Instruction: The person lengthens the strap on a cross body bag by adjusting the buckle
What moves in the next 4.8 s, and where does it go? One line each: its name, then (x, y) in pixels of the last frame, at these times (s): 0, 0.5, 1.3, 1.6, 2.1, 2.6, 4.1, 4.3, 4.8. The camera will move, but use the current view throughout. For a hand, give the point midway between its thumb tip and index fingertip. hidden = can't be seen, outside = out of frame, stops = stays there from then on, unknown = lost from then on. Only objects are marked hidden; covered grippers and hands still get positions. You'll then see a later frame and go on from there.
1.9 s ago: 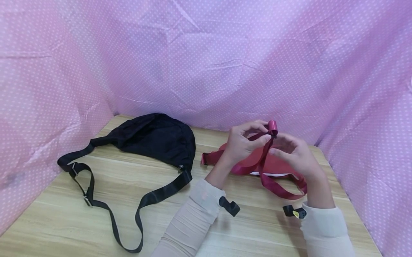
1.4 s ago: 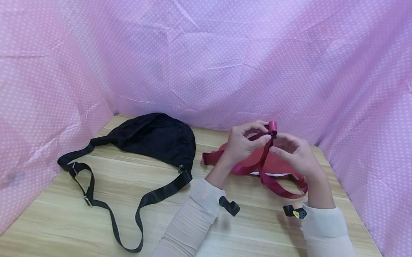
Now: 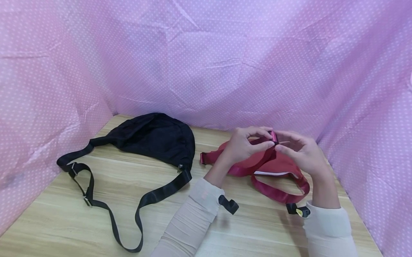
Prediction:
red cross body bag with strap: (265, 163) (266, 162) (266, 162) (267, 163) (268, 162) (269, 162) (275, 161) stops
left hand: (272, 142) (268, 142) (261, 147) (264, 148) (269, 145) (271, 145) (274, 148) stops
right hand: (276, 141) (280, 141) (280, 141) (281, 142) (283, 139) (285, 140) (293, 136) (294, 135) (290, 137)

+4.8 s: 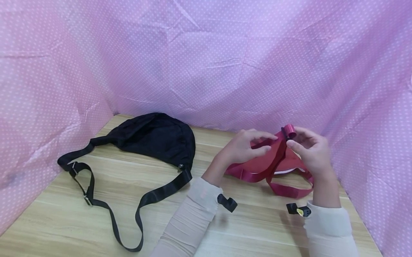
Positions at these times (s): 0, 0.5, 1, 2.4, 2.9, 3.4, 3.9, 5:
left hand: (273, 145) (272, 144) (274, 144) (276, 149) (265, 145) (260, 143) (261, 142) (262, 152)
right hand: (289, 136) (281, 140) (282, 139) (291, 135) (282, 139) (277, 142) (270, 141) (273, 139)

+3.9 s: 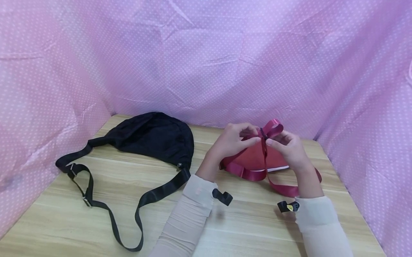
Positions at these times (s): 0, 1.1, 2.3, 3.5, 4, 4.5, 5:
left hand: (258, 139) (260, 149) (256, 141) (257, 136) (259, 135) (258, 136) (264, 140)
right hand: (267, 138) (270, 135) (279, 133) (271, 134) (265, 136) (267, 133) (270, 133)

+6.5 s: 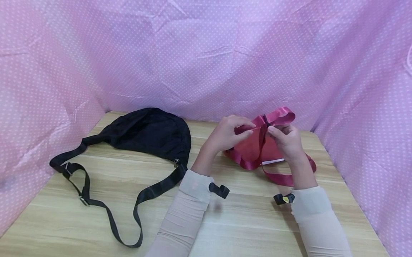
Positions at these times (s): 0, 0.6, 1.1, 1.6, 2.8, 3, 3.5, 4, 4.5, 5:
left hand: (254, 130) (256, 131) (254, 133) (253, 131) (246, 128) (241, 123) (240, 122) stops
right hand: (271, 126) (269, 127) (263, 129) (258, 134) (255, 140) (254, 147) (256, 151) (249, 146) (253, 145) (257, 147)

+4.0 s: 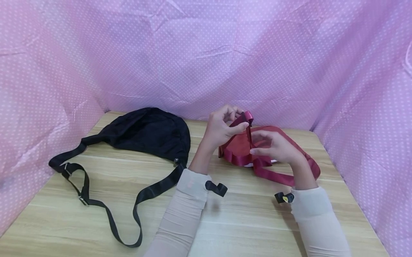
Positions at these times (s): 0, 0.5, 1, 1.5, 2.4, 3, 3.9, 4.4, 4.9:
red cross body bag with strap: (263, 151) (262, 150) (262, 149) (260, 148) (258, 147) (261, 148) (262, 148) (261, 145) (261, 140)
left hand: (239, 122) (238, 121) (237, 121) (237, 121) (226, 143) (211, 181) (231, 169) (225, 161) (216, 150)
right hand: (249, 145) (253, 144) (256, 147) (262, 147) (262, 158) (253, 185) (263, 167) (271, 159) (278, 156)

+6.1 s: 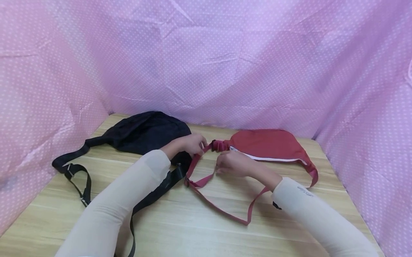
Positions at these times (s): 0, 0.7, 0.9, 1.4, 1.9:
left hand: (203, 153) (209, 161) (205, 163) (211, 167) (207, 168)
right hand: (216, 172) (213, 162) (217, 156) (213, 144) (212, 142)

